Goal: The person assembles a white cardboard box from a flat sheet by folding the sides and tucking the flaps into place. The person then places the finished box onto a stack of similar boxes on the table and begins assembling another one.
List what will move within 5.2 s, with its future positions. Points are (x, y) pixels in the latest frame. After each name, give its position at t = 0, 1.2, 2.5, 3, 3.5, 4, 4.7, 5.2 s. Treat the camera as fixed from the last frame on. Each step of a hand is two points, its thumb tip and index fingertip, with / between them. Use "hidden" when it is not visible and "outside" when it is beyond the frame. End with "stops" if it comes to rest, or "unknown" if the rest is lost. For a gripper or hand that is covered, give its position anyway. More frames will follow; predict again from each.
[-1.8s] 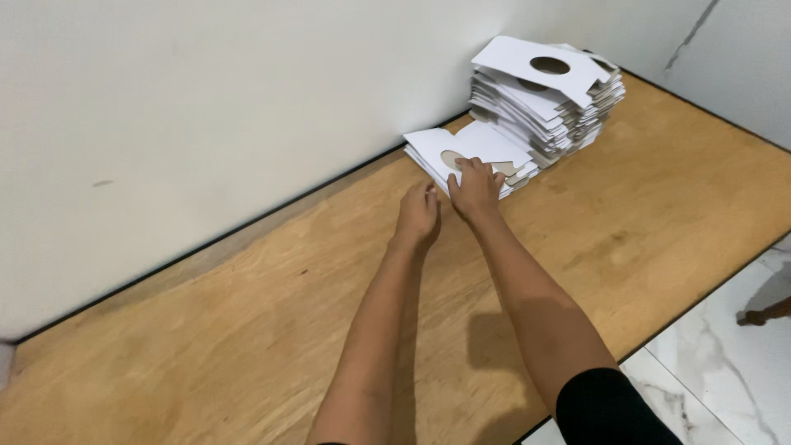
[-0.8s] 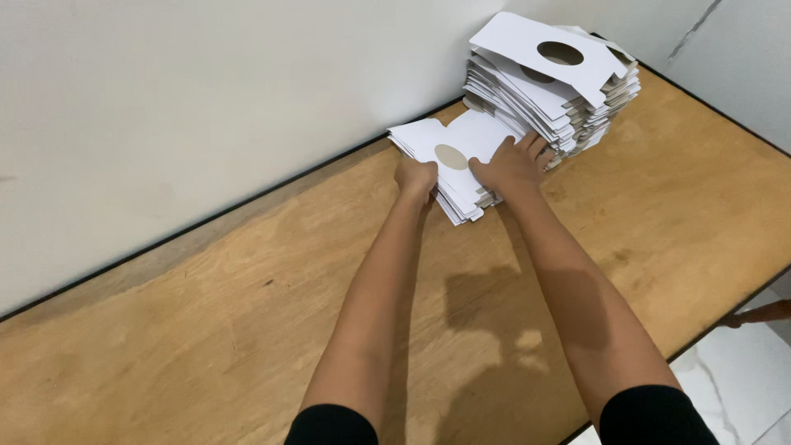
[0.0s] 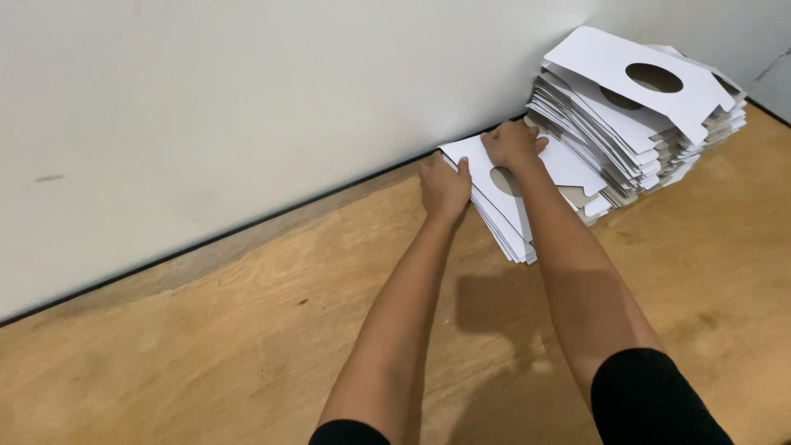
white cardboard box blank with oval window: (523, 179) (523, 181) (497, 210) (482, 223) (294, 324) (283, 342) (281, 348) (291, 346)
left hand: (463, 158)/(439, 157) (460, 156)/(439, 134) (430, 328)/(409, 291) (468, 286)/(435, 236) (299, 425)/(205, 342) (263, 403)/(223, 363) (260, 402)/(221, 364) (232, 393)/(230, 364)
right hand: (486, 136)/(491, 142) (481, 124)/(500, 131) (525, 184)/(560, 174) (515, 230)/(557, 180) (375, 304)/(387, 254) (354, 336)/(360, 295) (342, 355)/(356, 300) (349, 351)/(362, 307)

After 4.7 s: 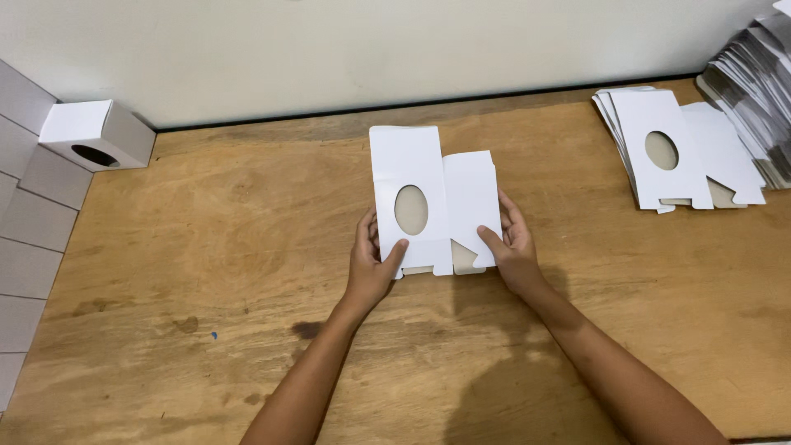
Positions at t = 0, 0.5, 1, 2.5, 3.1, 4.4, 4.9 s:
white cardboard box blank with oval window: (436, 204) (439, 208) (439, 210) (441, 238) stops
left hand: (405, 241)/(375, 204) (378, 230)/(376, 210) (381, 232)/(376, 210) (366, 229)/(379, 222) (380, 235)/(375, 219) (392, 234)/(381, 224) (391, 234)/(381, 223)
right hand: (479, 228)/(499, 190) (480, 230)/(496, 201) (481, 229)/(495, 203) (511, 221)/(497, 210) (491, 220)/(502, 194) (488, 221)/(506, 192) (486, 223)/(498, 194)

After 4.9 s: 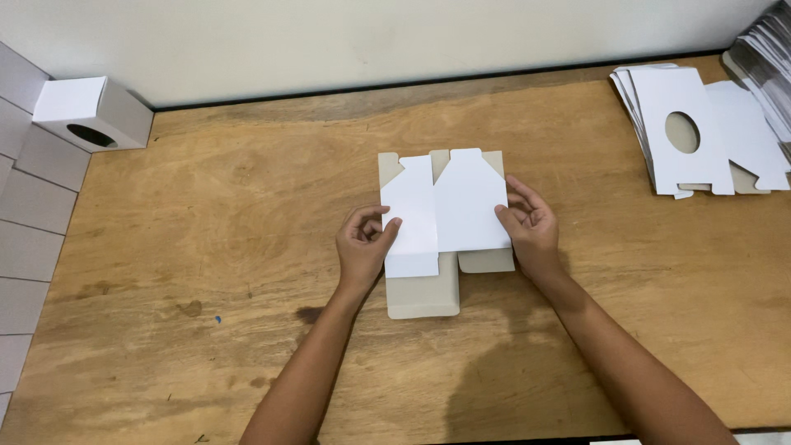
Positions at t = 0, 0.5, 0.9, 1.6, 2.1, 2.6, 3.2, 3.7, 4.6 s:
white cardboard box blank with oval window: (445, 222) (447, 220) (447, 221) (447, 228) (442, 228) (424, 228) (425, 228) (364, 194) (442, 226)
left hand: (396, 220)/(386, 209) (398, 222)/(380, 199) (396, 222)/(381, 199) (408, 237)/(397, 205) (404, 257)/(404, 210) (369, 239)/(384, 202) (373, 247)/(381, 215) (386, 250)/(338, 217) (425, 250)/(428, 252)
right hand: (495, 209)/(508, 179) (505, 206)/(511, 177) (499, 210)/(511, 180) (495, 226)/(492, 188) (476, 271)/(488, 191) (459, 260)/(466, 203) (455, 256)/(463, 204) (462, 246)/(476, 205) (488, 283)/(477, 245)

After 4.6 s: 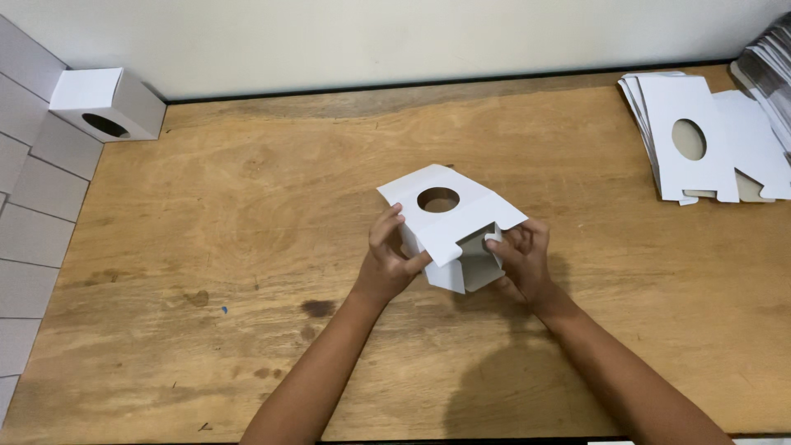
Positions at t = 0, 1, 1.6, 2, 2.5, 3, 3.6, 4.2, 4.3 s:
white cardboard box blank with oval window: (450, 222) (444, 218) (457, 213) (459, 222) (460, 203) (456, 201) (454, 193) (467, 183) (466, 183)
left hand: (432, 247)/(436, 247) (418, 256)/(409, 226) (433, 246)/(408, 241) (426, 245)/(409, 268) (425, 261)/(415, 241) (431, 239)/(411, 240) (452, 264)/(429, 213) (405, 228)/(405, 203) (424, 241)/(389, 202)
right hand: (494, 280)/(485, 243) (466, 303)/(455, 248) (476, 257)/(508, 229) (488, 246)/(500, 251) (492, 240)/(508, 230) (463, 251)/(476, 222) (469, 255)/(487, 239) (509, 223)/(516, 202) (502, 229)/(520, 199)

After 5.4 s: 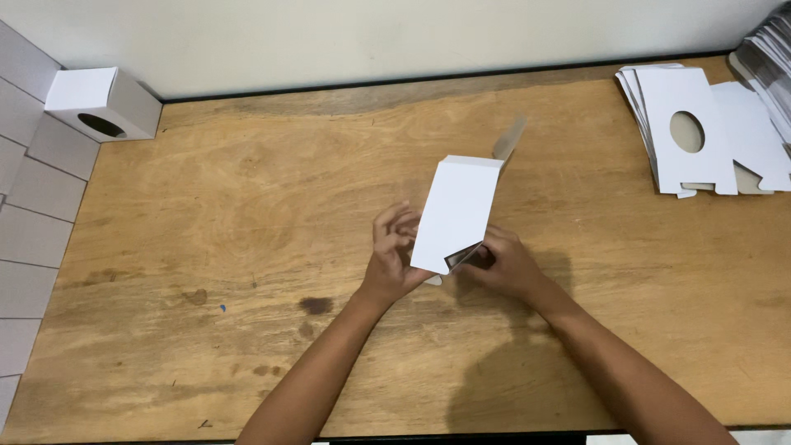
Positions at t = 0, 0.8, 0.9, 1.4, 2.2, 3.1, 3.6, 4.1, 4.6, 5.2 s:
white cardboard box blank with oval window: (457, 213) (465, 212) (454, 211) (459, 224) (465, 224) (453, 213) (453, 211) (455, 205) (439, 208) (427, 189)
left hand: (449, 266)/(409, 240) (435, 244)/(429, 235) (430, 245)/(422, 236) (434, 250)/(427, 252) (428, 243)/(428, 245) (451, 264)/(430, 241) (449, 262)/(435, 239) (449, 257)/(437, 241) (414, 245)/(416, 244) (435, 248)/(426, 228)
right hand: (451, 268)/(479, 259) (456, 252)/(474, 253) (457, 257)/(483, 249) (462, 251)/(487, 244) (475, 249)/(496, 262) (477, 245)/(484, 230) (485, 238)/(492, 212) (478, 239)/(492, 206) (479, 234)/(477, 206) (482, 228)/(483, 203)

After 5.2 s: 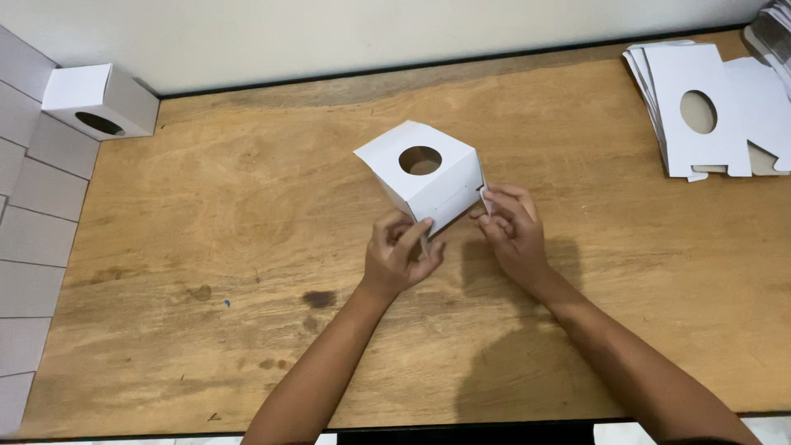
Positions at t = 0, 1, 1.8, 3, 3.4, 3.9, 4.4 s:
white cardboard box blank with oval window: (426, 179) (439, 199) (435, 198) stops
left hand: (436, 240)/(427, 220) (441, 243)/(407, 205) (433, 235)/(400, 204) (440, 252)/(388, 193) (438, 255)/(397, 190) (431, 247)/(395, 193) (445, 256)/(400, 204)
right hand: (484, 218)/(485, 192) (458, 242)/(506, 217) (452, 244)/(487, 229) (470, 234)/(476, 222) (486, 248)/(485, 223) (464, 238)/(468, 233) (444, 262)/(468, 234)

